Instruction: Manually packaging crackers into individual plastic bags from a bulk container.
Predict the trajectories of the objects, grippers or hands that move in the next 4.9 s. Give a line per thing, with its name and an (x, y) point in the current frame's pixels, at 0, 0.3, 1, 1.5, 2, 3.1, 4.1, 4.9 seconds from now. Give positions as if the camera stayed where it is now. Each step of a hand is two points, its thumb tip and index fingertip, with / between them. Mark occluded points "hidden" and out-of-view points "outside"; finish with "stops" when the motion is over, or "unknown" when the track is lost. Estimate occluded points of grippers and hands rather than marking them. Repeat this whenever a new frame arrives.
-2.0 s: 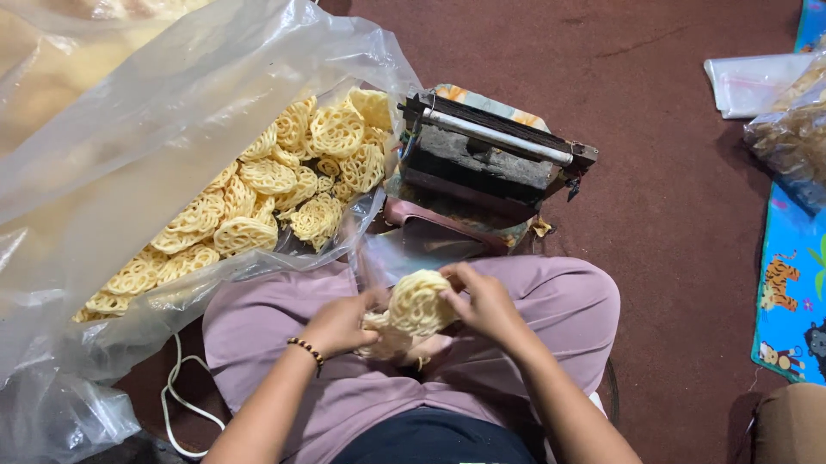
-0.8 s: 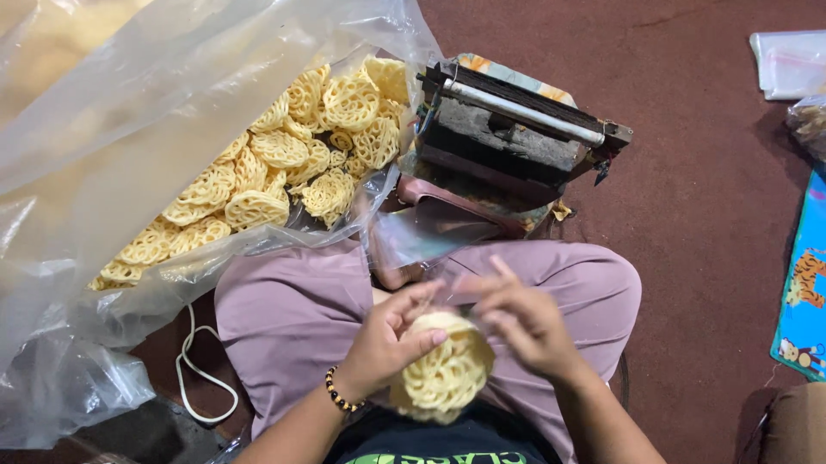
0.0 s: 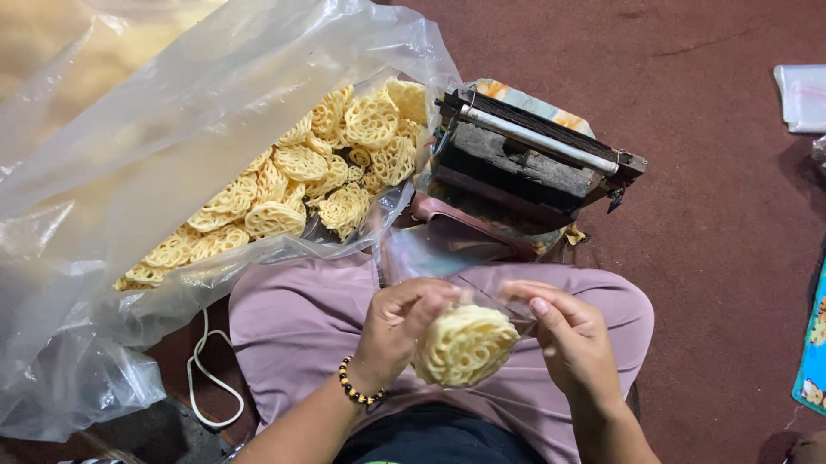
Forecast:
small clear plastic bag: (467, 335) (487, 302) (525, 215) (514, 204) (510, 206) (442, 347) hidden hidden
round lattice cracker: (466, 344) (480, 306) (523, 216) (513, 204) (507, 210) (442, 349) hidden hidden
small clear plastic bag: hidden hidden hidden hidden hidden hidden (426, 295) (341, 288)
left hand: (435, 303)/(459, 296) (448, 289)/(449, 283) (476, 190)/(482, 187) (486, 140)/(485, 144) (490, 158)/(491, 160) (385, 324)/(400, 282) (392, 288)/(403, 257) (311, 283)/(313, 248)
right hand: (533, 305)/(513, 291) (552, 306)/(541, 303) (576, 224)/(572, 218) (583, 177)/(581, 179) (581, 194)/(585, 186) (465, 335)/(463, 296) (448, 302)/(445, 284) (444, 283)/(427, 251)

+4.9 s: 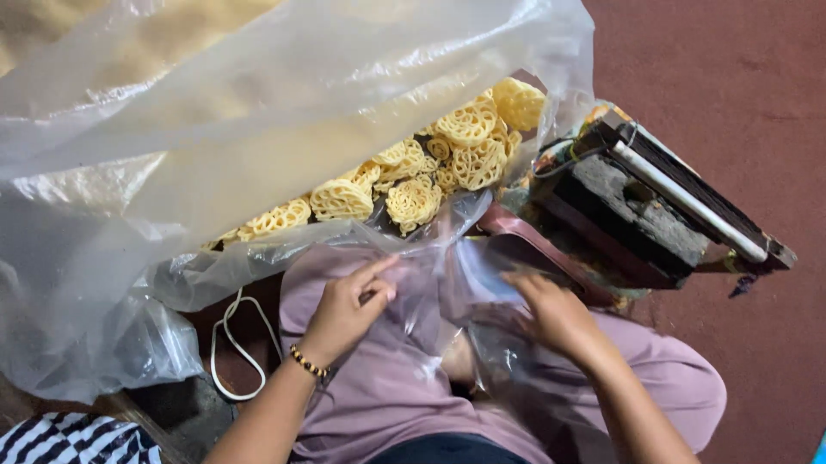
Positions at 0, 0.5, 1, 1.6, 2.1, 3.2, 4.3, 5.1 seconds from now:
small clear plastic bag: (423, 309) (425, 300) (414, 331) (449, 330) (491, 393) (525, 400) (518, 411) (440, 426)
round lattice cracker: hidden hidden (448, 170) (562, 302) (569, 367) (529, 367) (492, 418) (408, 438)
round lattice cracker: hidden hidden hidden (541, 254) (561, 301) (571, 302) (556, 377) (491, 426)
left hand: (391, 295)/(401, 258) (397, 285)/(394, 264) (389, 306)/(394, 290) (430, 315)/(429, 298) (444, 364)/(473, 350) (497, 369)/(522, 337) (490, 368)/(516, 326) (423, 427)/(438, 386)
right hand: (517, 319)/(505, 280) (474, 142)/(481, 135) (454, 179)/(471, 169) (575, 311)/(571, 265) (591, 382)/(590, 322) (565, 369)/(566, 330) (593, 394)/(577, 396) (508, 431)/(485, 416)

